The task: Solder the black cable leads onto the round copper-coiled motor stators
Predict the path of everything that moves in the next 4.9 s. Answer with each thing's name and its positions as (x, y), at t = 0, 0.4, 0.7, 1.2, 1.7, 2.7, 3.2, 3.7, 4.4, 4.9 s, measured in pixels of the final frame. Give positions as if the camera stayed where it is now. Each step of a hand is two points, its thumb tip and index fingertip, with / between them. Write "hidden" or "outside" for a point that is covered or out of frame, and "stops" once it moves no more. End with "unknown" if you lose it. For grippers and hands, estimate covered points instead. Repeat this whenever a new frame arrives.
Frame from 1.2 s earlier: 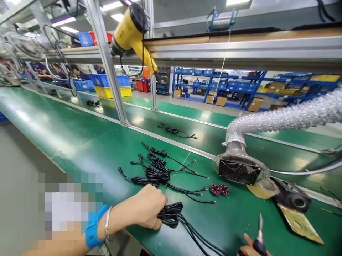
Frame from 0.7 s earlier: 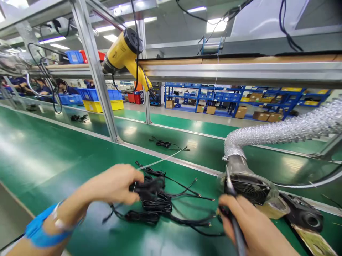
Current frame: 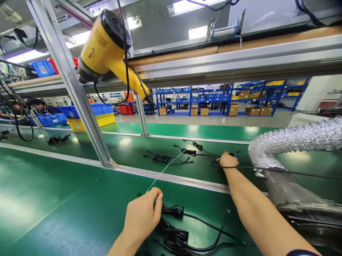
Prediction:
soldering iron: (230, 156) (225, 141) outside outside outside outside outside outside outside hidden
solder wire: (165, 169) (162, 167) (203, 181) (263, 205) (269, 230) (263, 238) (268, 229) (254, 215) (290, 226) (276, 220)
stator with attached black cables: (197, 151) (203, 156) stops
left hand: (158, 198)/(159, 201) (157, 195)/(154, 206) (202, 227)/(198, 239) outside outside outside outside outside unknown
right hand: (220, 159)/(224, 156) (221, 144)/(224, 140) outside outside outside outside outside outside outside outside

